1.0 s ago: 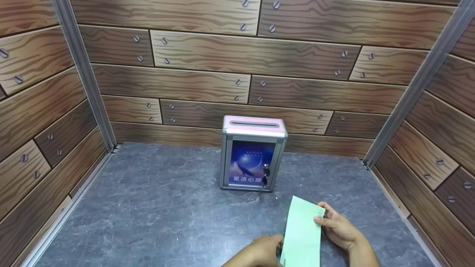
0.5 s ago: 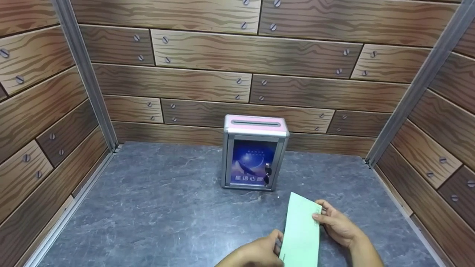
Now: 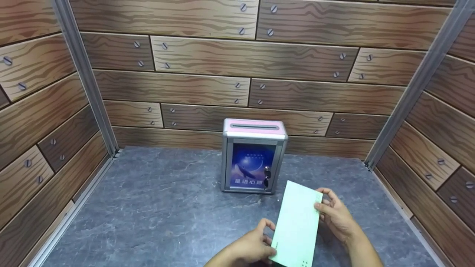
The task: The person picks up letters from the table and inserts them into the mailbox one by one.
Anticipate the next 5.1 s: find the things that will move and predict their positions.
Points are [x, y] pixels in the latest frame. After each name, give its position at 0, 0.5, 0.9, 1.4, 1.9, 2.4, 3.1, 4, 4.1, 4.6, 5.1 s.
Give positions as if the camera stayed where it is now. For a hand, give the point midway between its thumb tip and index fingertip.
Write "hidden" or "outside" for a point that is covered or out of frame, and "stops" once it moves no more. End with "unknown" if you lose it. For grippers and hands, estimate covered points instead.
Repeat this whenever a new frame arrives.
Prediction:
light green envelope: [298, 225] [291, 212] [279, 207] [271, 208] [269, 211] [267, 211] [262, 199] [261, 174] [262, 173] [264, 154] [264, 136]
left hand: [282, 242] [276, 224] [269, 207] [261, 192] [258, 178] [258, 179] [255, 170] [252, 149] [253, 147] [257, 131] [256, 115]
right hand: [318, 199] [316, 183] [305, 177] [294, 178] [290, 179] [286, 179] [285, 170] [285, 148] [286, 147] [291, 134] [292, 119]

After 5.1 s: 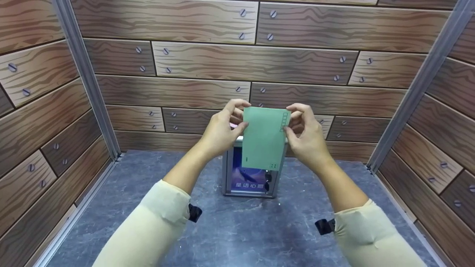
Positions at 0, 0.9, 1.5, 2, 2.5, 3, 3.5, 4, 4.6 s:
light green envelope: [264, 139] [265, 109] [263, 109] [257, 120] [258, 126] [256, 126] [255, 126] [256, 128] hidden
left hand: [255, 119] [254, 96] [254, 99] [249, 110] [250, 121] [248, 124] [247, 127] [249, 131] [251, 138]
right hand: [292, 122] [296, 98] [293, 100] [283, 112] [280, 122] [277, 126] [277, 128] [278, 130] [276, 136]

